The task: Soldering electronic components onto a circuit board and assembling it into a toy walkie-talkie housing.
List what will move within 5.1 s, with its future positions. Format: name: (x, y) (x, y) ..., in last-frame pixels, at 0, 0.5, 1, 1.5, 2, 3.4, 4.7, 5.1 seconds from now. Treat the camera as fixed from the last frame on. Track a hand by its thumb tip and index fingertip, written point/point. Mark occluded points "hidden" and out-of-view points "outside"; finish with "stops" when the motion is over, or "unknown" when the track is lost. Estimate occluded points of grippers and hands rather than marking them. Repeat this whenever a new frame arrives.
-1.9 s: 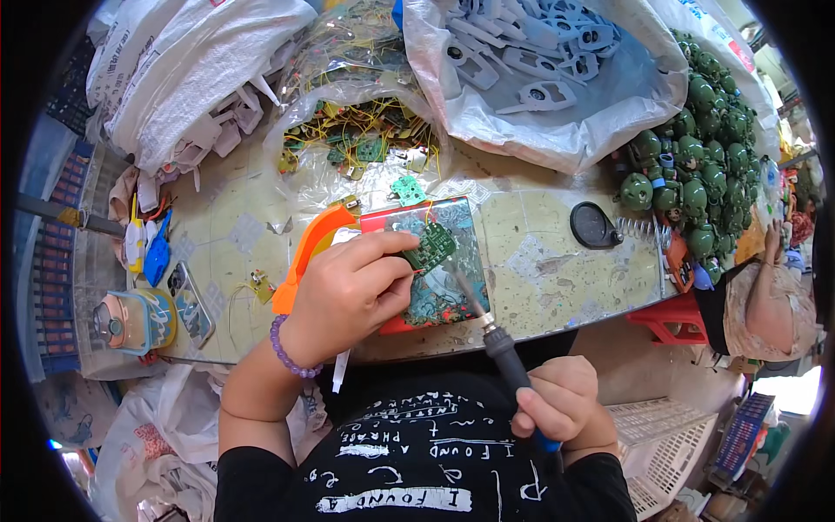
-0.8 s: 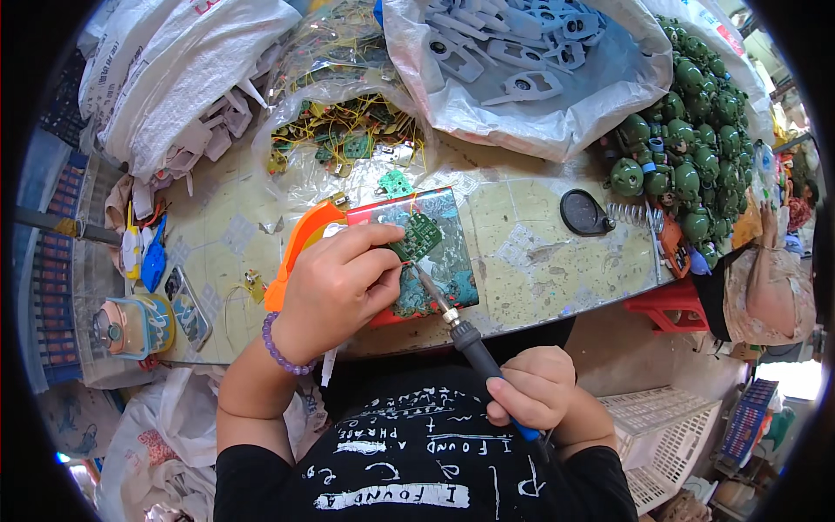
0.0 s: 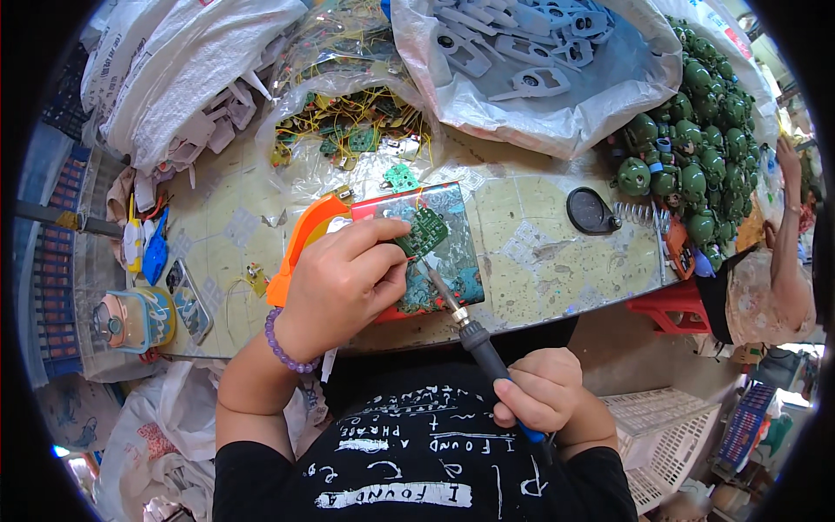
blue and grey soldering iron: (487, 358) (550, 335) (703, 236) (665, 218) stops
green circuit board with yellow wires: (423, 232) (422, 233) (415, 230) (415, 230) (414, 225) (324, 216) (322, 245) (331, 252)
left hand: (399, 265)/(395, 259) (392, 263)/(391, 259) (385, 256)/(387, 251) (389, 262)/(388, 253) (379, 267)/(379, 247) (304, 243)/(282, 200) (340, 249)/(327, 205) (350, 245)/(343, 226)
right hand: (483, 405)/(493, 386) (552, 375)/(560, 357) (739, 223)/(723, 232) (574, 190)/(583, 187) (511, 96)/(498, 91) (342, 215)/(342, 201) (315, 188)/(324, 184) (344, 190)/(346, 201)

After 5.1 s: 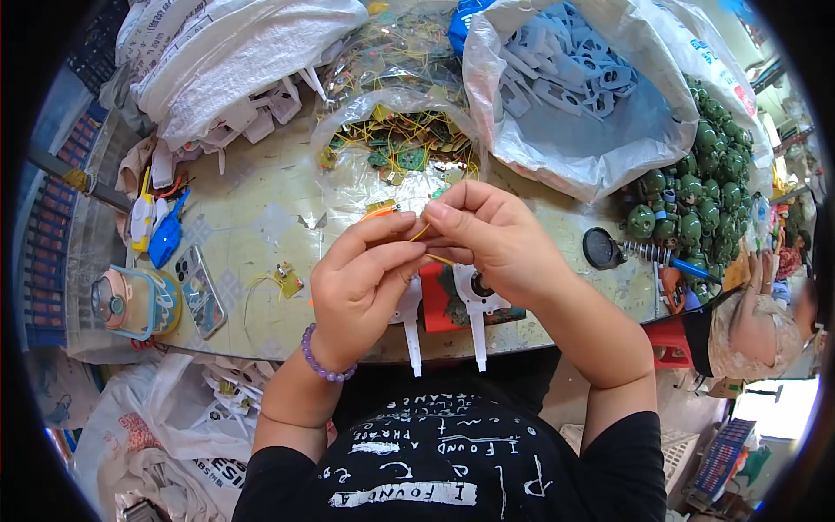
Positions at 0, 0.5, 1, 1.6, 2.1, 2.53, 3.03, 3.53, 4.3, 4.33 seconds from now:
blue and grey soldering iron: (665, 258) (665, 258) (665, 258) (665, 258) (665, 258) (665, 258) (665, 258) (669, 254) (631, 308) (629, 305)
green circuit board with yellow wires: (402, 261) (406, 269) (410, 275) (396, 280) hidden hidden hidden hidden hidden hidden
white walkie-talkie front shell with speaker: (480, 277) (480, 277) (480, 277) (478, 251) (473, 271) stops
left hand: (416, 257)/(418, 238) (407, 245)/(407, 229) (406, 258)/(402, 248) (382, 238)/(378, 231) (409, 249)/(406, 242) (407, 255)/(403, 249) (402, 255)/(402, 245) (443, 267)/(443, 256) (454, 263)/(458, 253) (453, 266)/(457, 256)
right hand: (430, 205)/(422, 215) (427, 249)/(422, 232) (593, 307)/(592, 298) (472, 298)/(479, 288) (511, 271)/(501, 261) (572, 292)/(576, 282) (649, 289)/(658, 283) (698, 252)/(689, 250) (674, 341)/(661, 317) (669, 345)/(658, 319)

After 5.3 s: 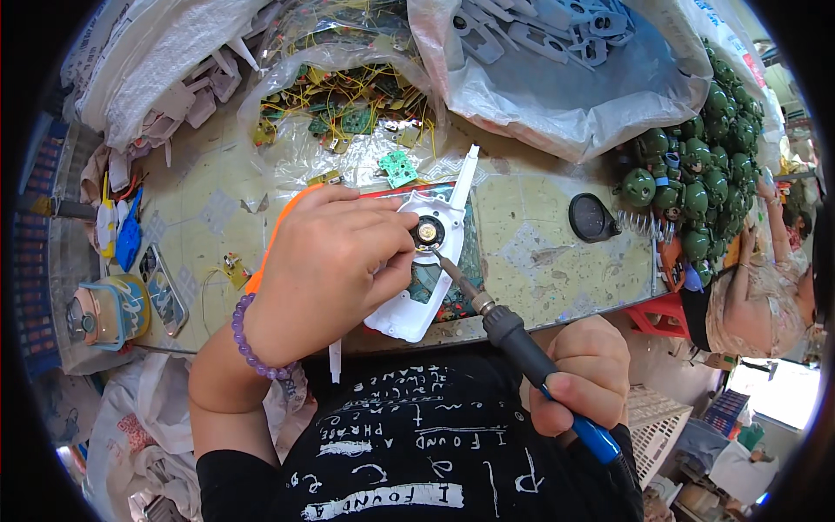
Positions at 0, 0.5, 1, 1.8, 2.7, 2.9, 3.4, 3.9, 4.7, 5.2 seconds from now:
blue and grey soldering iron: (524, 352) (511, 352) (497, 362) (551, 357) (590, 331) (584, 326) (544, 349) (528, 343) (527, 348) (557, 343)
left hand: (399, 255)/(396, 249) (399, 256)/(397, 251) (401, 259)/(397, 252) (378, 244)/(374, 236) (364, 266)/(362, 253) (382, 278)/(383, 268) (406, 266)/(404, 257) (407, 275)/(405, 262) stops
right hand: (509, 422)/(551, 386) (498, 417)/(535, 382) (479, 422)/(506, 397) (547, 416)/(576, 382) (609, 379)/(621, 352) (599, 386)/(611, 349) (532, 423)/(564, 383) (516, 419)/(547, 378) (512, 417)/(541, 382) (549, 414)/(577, 381)

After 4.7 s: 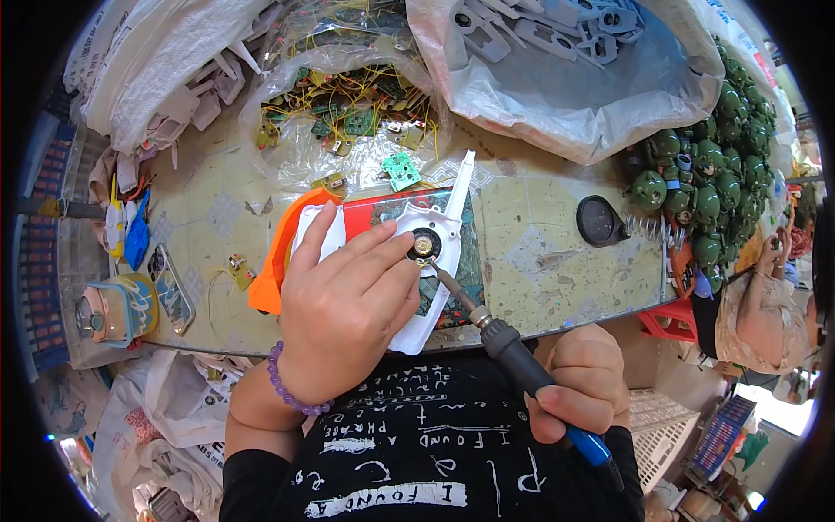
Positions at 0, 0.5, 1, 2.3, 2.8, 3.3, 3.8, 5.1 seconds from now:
blue and grey soldering iron: (521, 363) (554, 359) (741, 309) (681, 243) stops
green circuit board with yellow wires: hidden hidden hidden (352, 280) (360, 249) hidden hidden hidden
white walkie-talkie back shell: (321, 256) (321, 256) (321, 256) (338, 265) (335, 265) (187, 406) (220, 384) hidden
white walkie-talkie front shell with speaker: (419, 274) (419, 275) (416, 273) (329, 254) (336, 276) (185, 404) (219, 381) hidden
white woven sack of plastic shells: (162, 59) (162, 59) (162, 59) (162, 59) (162, 59) (162, 59) (162, 59) (130, 44)
left hand: (407, 282)/(403, 270) (406, 280)/(404, 271) (397, 271)/(400, 263) (348, 344)/(363, 352) (351, 324)/(385, 331) (208, 387)/(225, 384) (214, 383)/(229, 382) (156, 67)/(172, 74)
right hand: (505, 428)/(536, 395) (543, 428)/(573, 396) (762, 313)/(752, 310) (237, 153)/(287, 134) (362, 395)/(351, 366) (443, 431)/(438, 383) (442, 389)/(435, 361) (479, 305)/(476, 292)

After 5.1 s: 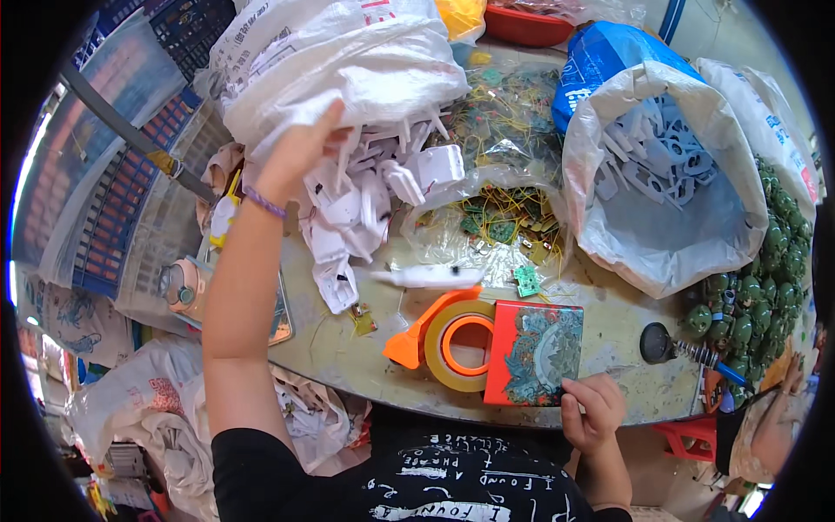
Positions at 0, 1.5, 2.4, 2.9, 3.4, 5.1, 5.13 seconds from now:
blue and grey soldering iron: (712, 361) (712, 361) (712, 361) (712, 361) (712, 361) (743, 389) (749, 401)
green circuit board with yellow wires: (526, 281) (535, 280) (633, 276) (531, 344) (584, 278) (534, 345) (534, 345)
white walkie-talkie back shell: (431, 277) (467, 344) (467, 344) (468, 350) (468, 349) (474, 354) (474, 355)
white woven sack of plastic shells: (339, 72) (346, 92) stops
left hand: (337, 102)/(341, 114) (437, 401)/(429, 395) (460, 305)/(478, 289) (475, 354)/(495, 345) (488, 348)/(489, 334) (485, 362)/(489, 354) (489, 362)/(491, 354)
right hand: (564, 394)/(567, 383) (529, 293)/(532, 271) (627, 291)/(647, 285) (548, 341)/(553, 311) (596, 293)/(603, 284) (747, 381)/(747, 378) (752, 389)/(752, 387)

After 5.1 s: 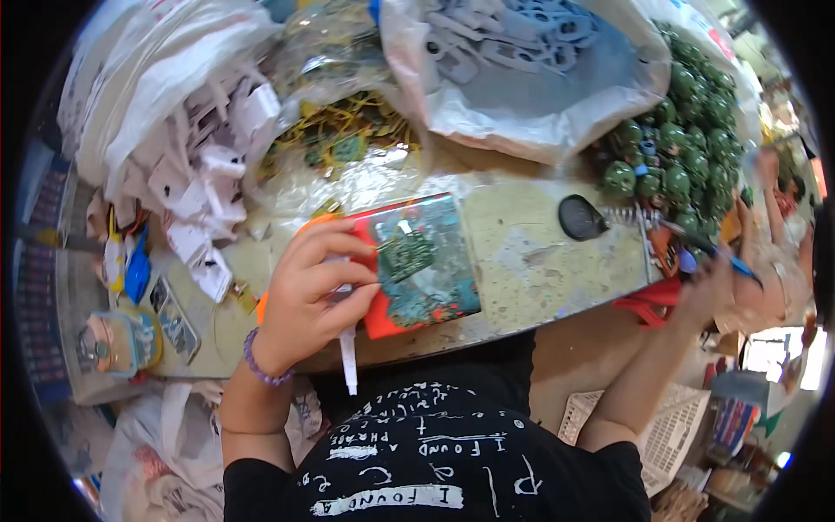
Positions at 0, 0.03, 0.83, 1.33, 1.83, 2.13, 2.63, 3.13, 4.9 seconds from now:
blue and grey soldering iron: (702, 244) (715, 256) (463, 219) (390, 188) (514, 245) (499, 350) (471, 352) (463, 354) (537, 296)
green circuit board with yellow wires: (407, 256) (407, 256) (425, 260) (390, 236) (400, 238) (398, 239) (399, 240) (399, 240) (391, 242)
left hand: (363, 293)/(362, 284) (366, 292)/(363, 283) (370, 287)/(370, 271) (363, 276)/(365, 267) (368, 278)/(362, 272) (367, 278)/(361, 271) (365, 277)/(360, 272) (367, 279)/(362, 271) (370, 278)/(375, 267)
right hand: (704, 234)/(703, 232) (714, 242)/(713, 240) (485, 278)/(480, 226) (413, 226)/(402, 190) (569, 310)/(544, 262) (514, 405)/(517, 372) (476, 402)/(480, 376) (466, 405)/(469, 385) (581, 328)/(568, 303)

